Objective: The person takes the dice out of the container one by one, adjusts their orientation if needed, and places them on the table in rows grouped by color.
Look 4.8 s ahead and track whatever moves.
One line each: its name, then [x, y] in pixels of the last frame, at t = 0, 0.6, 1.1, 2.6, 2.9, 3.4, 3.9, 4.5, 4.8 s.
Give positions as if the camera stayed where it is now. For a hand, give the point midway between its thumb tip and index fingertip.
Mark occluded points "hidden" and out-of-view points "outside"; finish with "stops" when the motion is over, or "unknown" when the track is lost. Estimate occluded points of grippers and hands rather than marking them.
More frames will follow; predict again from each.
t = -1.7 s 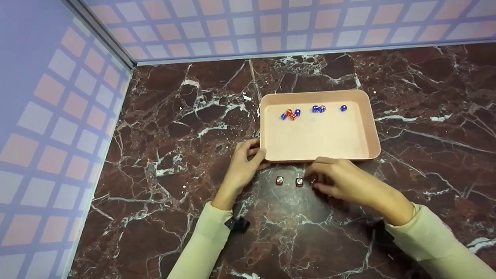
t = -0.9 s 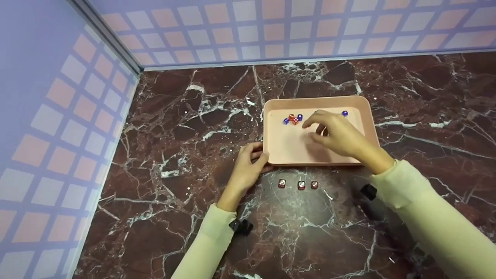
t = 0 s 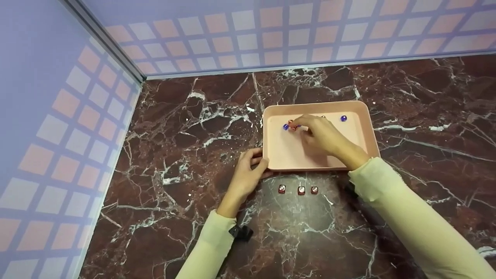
red die: [294, 127] [300, 135] [301, 132] [313, 142] [319, 144] [328, 150] [326, 166] [329, 184] [329, 186]
right hand: [293, 127] [296, 130] [295, 132] [307, 143] [311, 143] [321, 150] [320, 168] [323, 183] [322, 186]

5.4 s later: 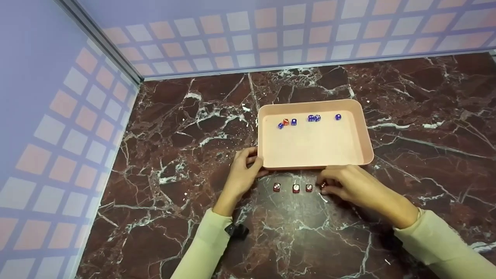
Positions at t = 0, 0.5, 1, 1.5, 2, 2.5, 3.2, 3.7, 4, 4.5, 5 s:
red die: [286, 122] [286, 122] [286, 122] [286, 122] [286, 122] [285, 122] [288, 126] [291, 131] [296, 138] [314, 150] [329, 152]
blue die: [281, 126] [281, 126] [281, 126] [281, 126] [281, 126] [281, 126] [286, 135] stops
right hand: [316, 186] [317, 188] [315, 187] [298, 162] [284, 125] [280, 121] [283, 126] [283, 125] [282, 129] [304, 141] [319, 149]

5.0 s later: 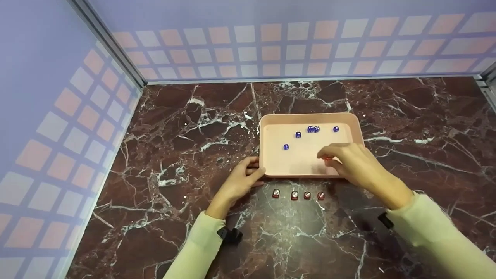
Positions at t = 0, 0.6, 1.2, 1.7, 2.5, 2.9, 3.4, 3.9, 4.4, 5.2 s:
red die: [328, 161] [335, 183] [334, 197] stops
blue die: [286, 146] [286, 146] [286, 146] [286, 146] [286, 146] [286, 146] [286, 149] [295, 155] [296, 155] [297, 158]
right hand: [318, 158] [327, 182] [326, 193] [325, 192] [302, 165] [285, 145] [285, 147] [296, 154] [293, 152] [292, 158]

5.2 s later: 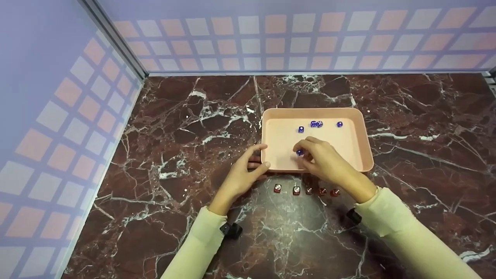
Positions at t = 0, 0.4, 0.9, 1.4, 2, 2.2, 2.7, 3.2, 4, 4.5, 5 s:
blue die: [300, 153] [291, 161] [285, 177] [279, 192] [276, 200] stops
blue die: [301, 129] [301, 129] [301, 129] [301, 129] [301, 129] [301, 129] [301, 129] [301, 129] [301, 129] [303, 132] [308, 136]
right hand: [294, 152] [284, 160] [275, 176] [274, 191] [272, 199] [272, 200] [273, 200] [281, 175] [302, 133] stops

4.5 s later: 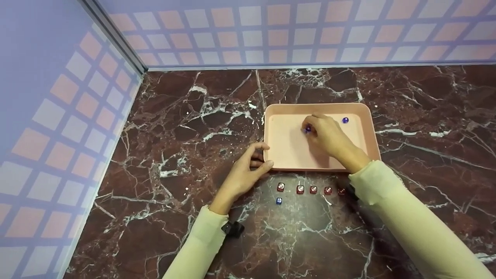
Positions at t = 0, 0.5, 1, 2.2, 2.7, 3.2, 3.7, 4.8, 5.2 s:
blue die: [308, 129] [313, 133] [314, 135] [304, 153] [303, 165] [304, 177] [302, 192] [301, 201] [300, 201]
right hand: [304, 128] [307, 130] [311, 133] [299, 150] [298, 166] [296, 173] [297, 192] [294, 200] [293, 198]

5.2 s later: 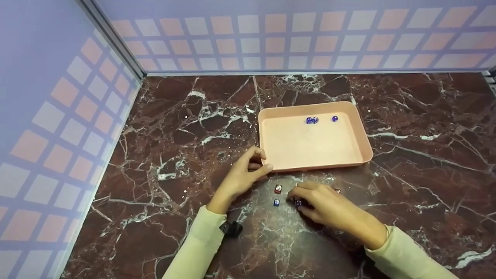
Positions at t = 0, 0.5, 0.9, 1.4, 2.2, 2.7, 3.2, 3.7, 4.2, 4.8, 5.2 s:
blue die: [309, 120] [309, 120] [309, 120] [309, 120] [309, 124] [309, 132] [312, 136] [313, 137] [316, 143] [319, 146] [327, 154]
right hand: [290, 199] [299, 171] [319, 125] [314, 120] [305, 120] [309, 128] [308, 133] [309, 134] [312, 141] [311, 144] [320, 152]

